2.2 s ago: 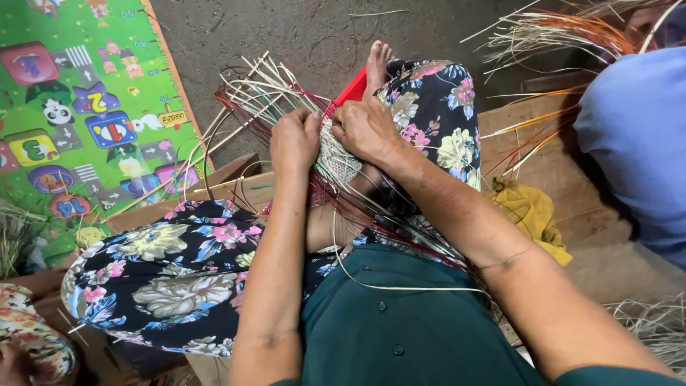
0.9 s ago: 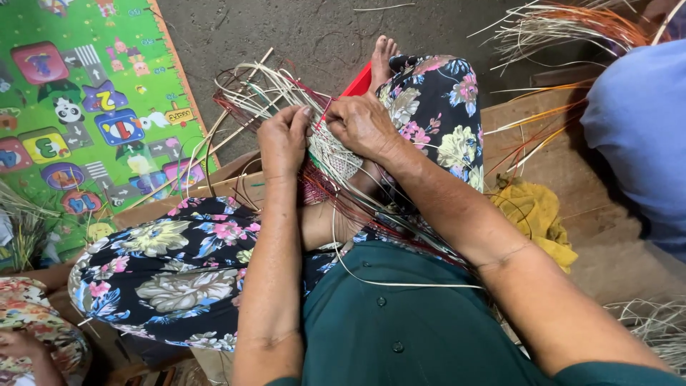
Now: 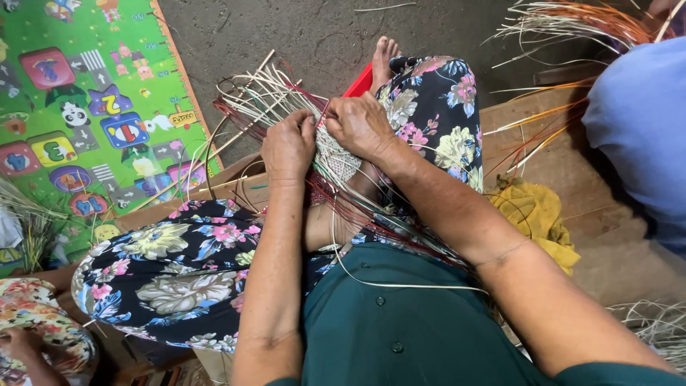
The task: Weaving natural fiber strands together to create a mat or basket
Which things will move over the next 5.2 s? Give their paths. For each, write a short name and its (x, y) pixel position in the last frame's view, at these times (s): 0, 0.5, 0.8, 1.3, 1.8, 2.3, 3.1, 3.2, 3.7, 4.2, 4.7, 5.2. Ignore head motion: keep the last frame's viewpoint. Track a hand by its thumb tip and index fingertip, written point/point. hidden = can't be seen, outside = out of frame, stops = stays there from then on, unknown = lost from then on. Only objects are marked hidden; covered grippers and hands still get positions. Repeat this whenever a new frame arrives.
left hand: (309, 120)/(311, 118) (313, 119)/(312, 130) (300, 110)/(302, 119) (238, 83)/(242, 85) (180, 70)/(186, 73) (300, 138)/(298, 133) (317, 135)/(310, 138) (316, 135)/(311, 137) (312, 135)/(313, 145) (319, 139)/(316, 146) stops
right hand: (329, 119)/(336, 121) (331, 121)/(332, 122) (327, 131)/(329, 129) (326, 139)/(327, 135) (329, 141)/(329, 134) (330, 143)/(330, 137) (314, 135)/(316, 131) (312, 136)/(314, 131) (337, 169)/(342, 168) (325, 133)/(336, 135) (337, 142)/(343, 141) (334, 144)/(346, 147)

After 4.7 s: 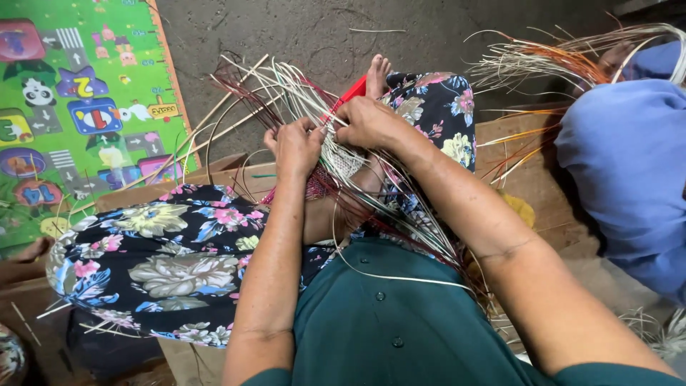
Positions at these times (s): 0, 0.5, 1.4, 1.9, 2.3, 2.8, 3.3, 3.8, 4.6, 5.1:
left hand: (321, 132)/(317, 136) (318, 132)/(317, 139) (318, 130)/(311, 131) (316, 128)/(312, 128) (317, 128)/(314, 128) (312, 125)/(309, 124) (314, 118)/(316, 138) (316, 125)/(315, 138) (323, 126)/(319, 129) (325, 132)/(316, 125)
right hand: (339, 136)/(344, 136) (337, 137)/(347, 142) (321, 118)/(318, 115) (325, 123)/(320, 120) (328, 125)/(328, 122) (333, 132)/(335, 132) (341, 131)/(353, 132) (346, 132)/(353, 127) (342, 133)/(353, 126) (347, 127)/(357, 122)

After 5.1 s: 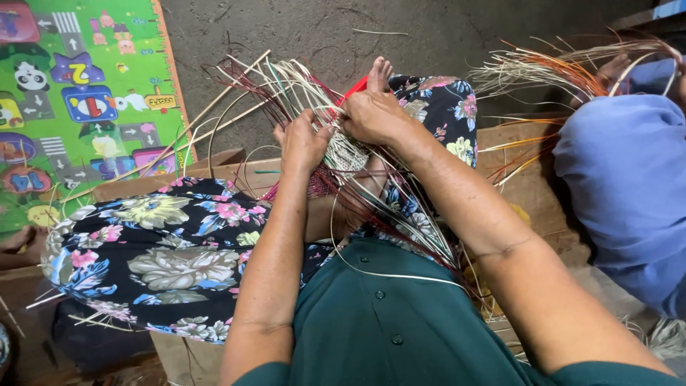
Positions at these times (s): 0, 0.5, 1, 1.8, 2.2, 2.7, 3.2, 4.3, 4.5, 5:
left hand: (330, 130)/(321, 123) (325, 125)/(321, 125) (327, 124)/(321, 133) (326, 126)/(323, 122) (324, 124)/(322, 133) (327, 124)/(324, 136) (328, 127)/(328, 129) (329, 123)/(325, 129) (327, 125)/(322, 133) (326, 125)/(320, 124)
right hand: (352, 126)/(363, 122) (326, 117)/(325, 111) (337, 130)/(351, 122) (333, 117)/(335, 115) (346, 131)/(344, 133) (353, 134)/(360, 132) (356, 136)/(366, 131) (345, 128)/(346, 122) (348, 125)/(353, 124) (342, 120)/(347, 112)

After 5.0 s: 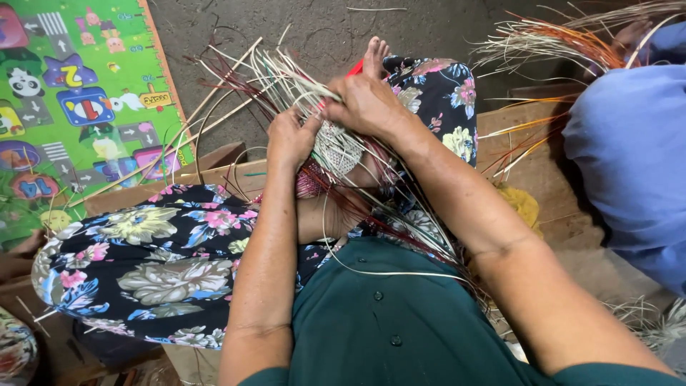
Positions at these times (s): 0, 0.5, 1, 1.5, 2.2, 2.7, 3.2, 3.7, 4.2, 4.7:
right hand: (331, 113)/(336, 103) (347, 114)/(347, 106) (340, 106)/(334, 109) (338, 116)/(322, 68) (335, 114)/(319, 82) (334, 118)/(316, 81) (338, 118)/(313, 85) (339, 125)/(329, 82) (324, 111)/(339, 107) (331, 114)/(335, 114)

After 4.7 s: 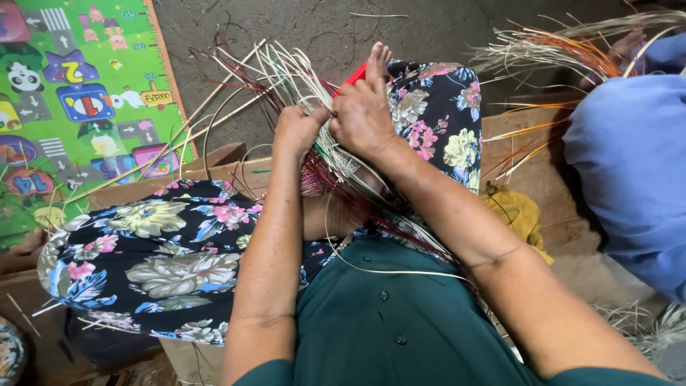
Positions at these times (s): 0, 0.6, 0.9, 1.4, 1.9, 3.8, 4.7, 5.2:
woven fiber piece with loose strands: (337, 157) (341, 150) (342, 152) (338, 152) (341, 149) (340, 146) (344, 144) (346, 145)
right hand: (337, 114)/(341, 114) (337, 125)/(339, 118) (337, 118)/(343, 112) (347, 140)/(350, 131) (400, 188)/(393, 184) (338, 17)/(348, 49) (342, 107)/(342, 104) (335, 111)/(334, 111)

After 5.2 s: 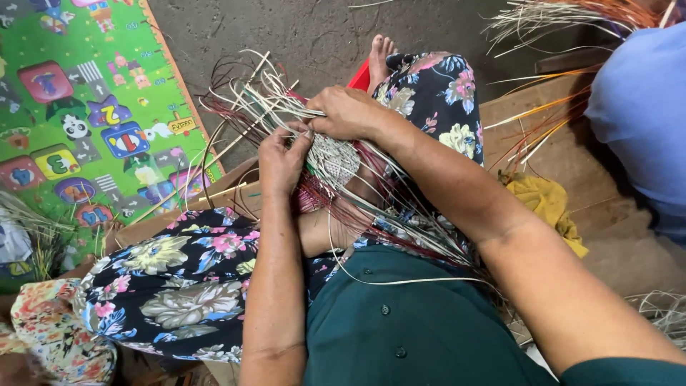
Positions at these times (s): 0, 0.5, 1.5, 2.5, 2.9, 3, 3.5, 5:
left hand: (310, 138)/(308, 133) (308, 136)/(303, 124) (299, 128)/(298, 125) (306, 135)/(290, 119) (314, 136)/(312, 132) (310, 136)/(310, 128) (312, 138)/(312, 131) (302, 132)/(297, 141)
right hand: (315, 129)/(316, 129) (319, 134)/(313, 132) (316, 133)/(312, 131) (311, 125)/(305, 124) (321, 129)/(310, 132) (326, 127)/(312, 131) (312, 124)/(306, 124) (330, 150)/(337, 149)

